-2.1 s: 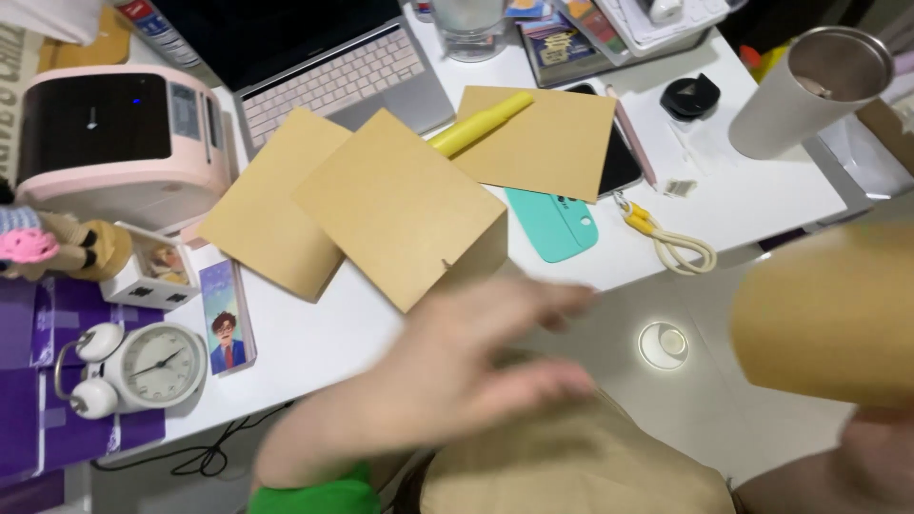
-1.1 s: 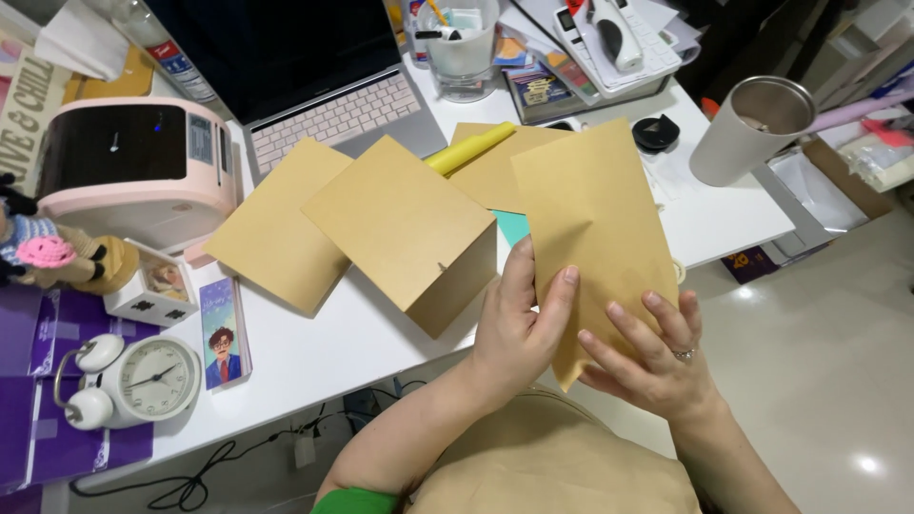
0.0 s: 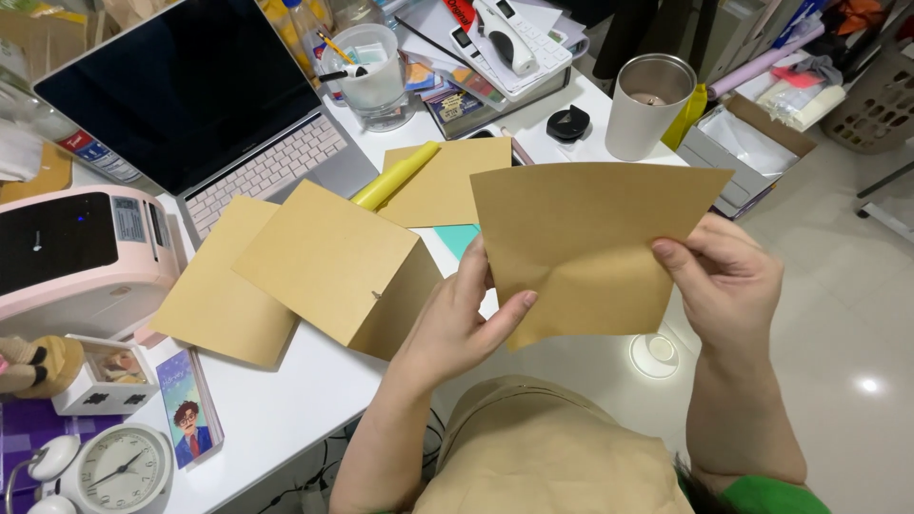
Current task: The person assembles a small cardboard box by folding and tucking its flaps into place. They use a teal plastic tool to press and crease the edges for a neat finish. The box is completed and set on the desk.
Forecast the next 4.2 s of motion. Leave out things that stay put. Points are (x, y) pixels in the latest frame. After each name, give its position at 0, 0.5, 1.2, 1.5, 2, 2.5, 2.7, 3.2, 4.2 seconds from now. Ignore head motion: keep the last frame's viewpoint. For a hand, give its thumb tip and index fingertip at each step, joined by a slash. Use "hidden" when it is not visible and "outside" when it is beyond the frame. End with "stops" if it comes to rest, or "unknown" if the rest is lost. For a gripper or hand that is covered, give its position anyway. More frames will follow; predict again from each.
tan kraft paper sheet: (588, 250) (627, 218) (659, 180) (681, 176) (682, 172) (630, 181) (629, 200) (646, 316) (520, 371)
tan cardboard box: (338, 270) (338, 270) (338, 270) (338, 270) (338, 270) (337, 281) (353, 276) (393, 277) (425, 331)
left hand: (527, 296)/(510, 226) (459, 274)/(442, 213) (515, 299)/(516, 270) (502, 294)/(503, 261) (462, 360)/(457, 319) (318, 300)/(303, 265) (350, 323)/(330, 279) (394, 376)/(395, 344) (442, 435)/(428, 431)
right hand: (656, 243)/(660, 233) (711, 203)/(710, 203) (730, 200)/(720, 208) (746, 212)/(750, 257) (770, 193)/(764, 167) (684, 171)/(668, 126) (685, 189)/(697, 203) (702, 316)/(704, 308) (569, 347)/(568, 341)

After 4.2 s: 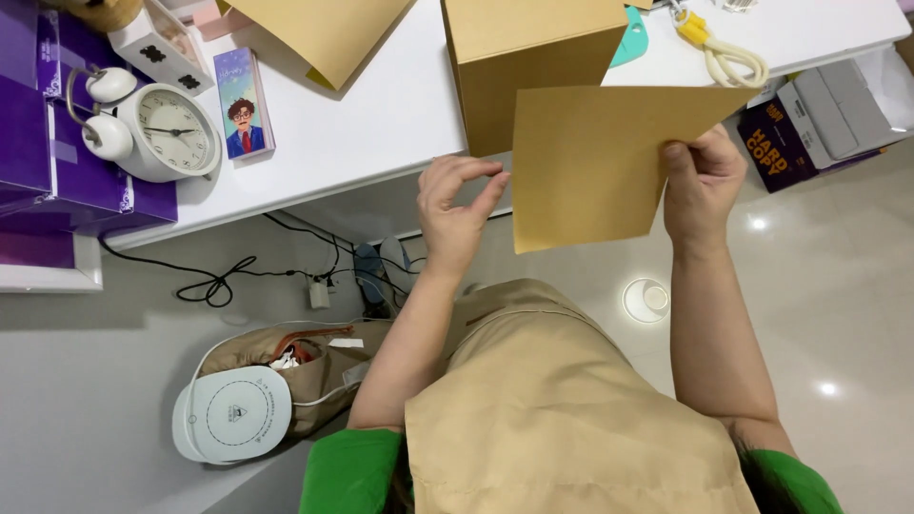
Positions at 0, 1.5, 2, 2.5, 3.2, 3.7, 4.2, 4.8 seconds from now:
tan kraft paper sheet: (600, 161) (584, 206) (590, 205) (584, 211) (560, 150) (552, 121) stops
left hand: (511, 178)/(500, 167) (503, 220)/(500, 226) (502, 212)/(498, 219) (499, 222)/(495, 220) (466, 165)/(466, 164) (463, 144)/(460, 141) stops
right hand: (672, 140)/(670, 138) (644, 188)/(657, 192) (648, 193)/(663, 193) (637, 203)/(650, 202) (632, 144)/(648, 143) (626, 116)/(646, 118) stops

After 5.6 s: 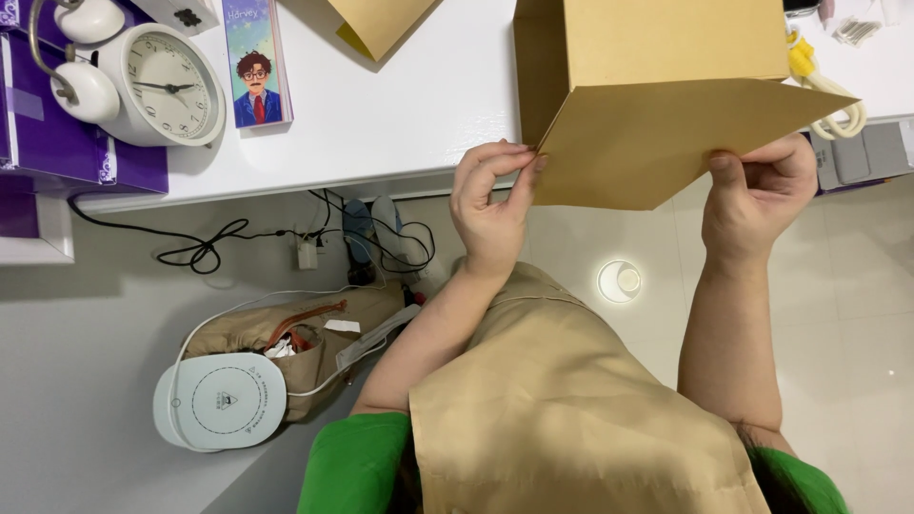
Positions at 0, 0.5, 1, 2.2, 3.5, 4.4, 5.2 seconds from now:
tan kraft paper sheet: (654, 143) (661, 130) (657, 132) (651, 127) (658, 126) (671, 127) (662, 115)
right hand: (721, 154)/(741, 164) (730, 149)/(749, 162) (728, 149)/(745, 164) (725, 150)/(744, 158) (726, 152)/(744, 158) (738, 144)/(758, 153) (742, 137)/(760, 143)

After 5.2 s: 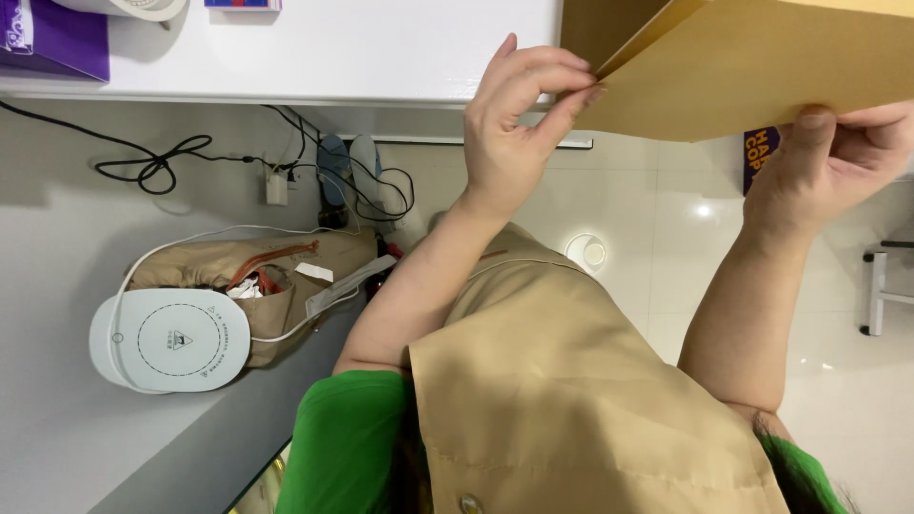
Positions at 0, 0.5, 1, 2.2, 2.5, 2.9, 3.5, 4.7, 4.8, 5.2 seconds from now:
tan kraft paper sheet: (743, 71) (746, 69) (743, 77) (745, 66) (753, 68) (778, 116) (792, 143) (583, 309) (583, 288) (654, 282)
tan cardboard box: (636, 17) (636, 17) (636, 17) (636, 17) (636, 17) outside outside (627, 29) (615, 30) (625, 8)
left hand: (592, 91)/(587, 91) (594, 89)/(587, 91) (592, 90)/(586, 88) (595, 85)/(584, 88) (595, 86)/(586, 88) (644, 109)/(640, 110) (798, 114)/(807, 122) (529, 281)/(540, 293) (527, 266)/(540, 279) (616, 238)/(605, 254)
right hand: (822, 112)/(829, 123) (825, 112)/(833, 122) (821, 108)/(829, 126) (813, 108)/(829, 122) (809, 109)/(828, 126) (806, 160)/(803, 165) (735, 207)/(728, 156) (709, 96)/(761, 51) (701, 96)/(751, 46) (695, 273)/(723, 250)

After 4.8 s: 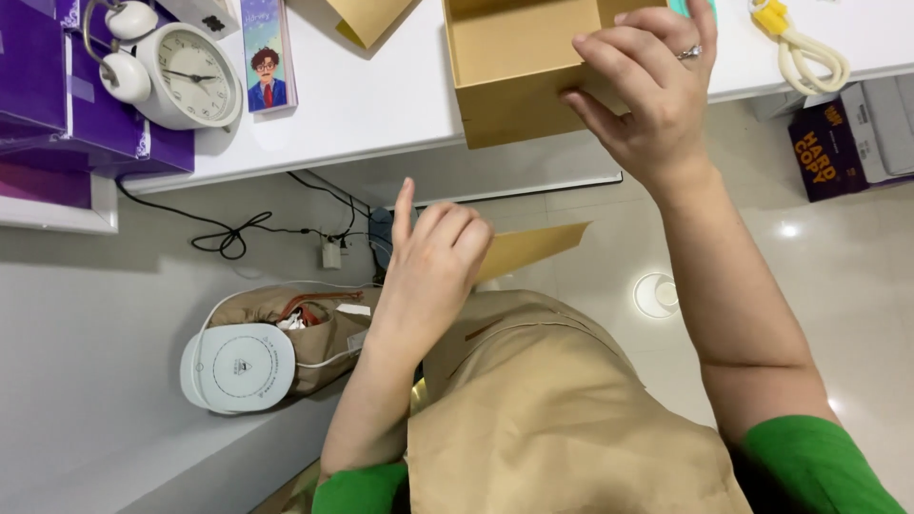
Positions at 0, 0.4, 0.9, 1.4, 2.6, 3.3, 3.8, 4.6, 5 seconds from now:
tan kraft paper sheet: (517, 253) (566, 234) (588, 211) (595, 229) (572, 144) (596, 238) (587, 182) (580, 140) (571, 121)
tan cardboard box: (536, 64) (541, 44) stops
left hand: (469, 242)/(476, 247) (516, 200)/(507, 211) (491, 205)/(503, 162) (477, 199)/(467, 194) (449, 161)/(440, 163) (461, 197)/(451, 199) (458, 174)/(452, 180) (446, 126)/(429, 135) (441, 122)/(423, 133)
right hand: (563, 86)/(584, 45) (612, 227)/(626, 202) (693, 182)/(714, 193) (702, 161)/(717, 156) (712, 121)/(718, 127) (728, 147)/(729, 159) (717, 123)/(719, 133) (716, 64)/(718, 70) (700, 67)/(712, 71)

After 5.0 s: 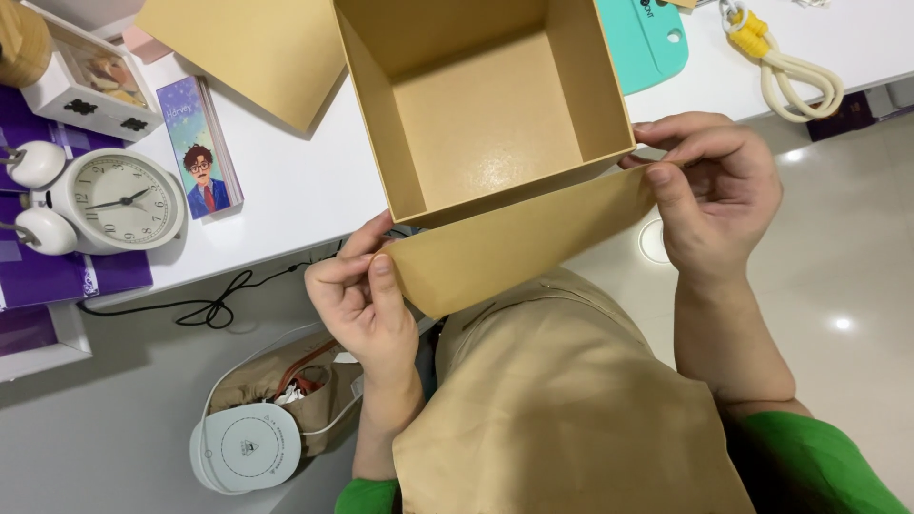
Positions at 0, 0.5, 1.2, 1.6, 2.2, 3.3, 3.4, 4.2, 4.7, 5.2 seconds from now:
tan kraft paper sheet: (521, 240) (523, 244) (528, 232) (531, 235) (528, 222) stops
left hand: (378, 260)/(363, 271) (400, 258)/(363, 271) (398, 248)/(364, 264) (398, 246)/(363, 264) (397, 248)/(360, 265) (397, 247)/(360, 265) (397, 246)/(362, 264) (397, 242)/(364, 262) stops
right hand: (661, 161)/(675, 158) (657, 155)/(677, 157) (658, 149)/(675, 152) (657, 147)/(676, 150) (658, 146)/(673, 150) (657, 143)/(674, 149) (657, 144)/(674, 148) (663, 140)/(686, 143) stops

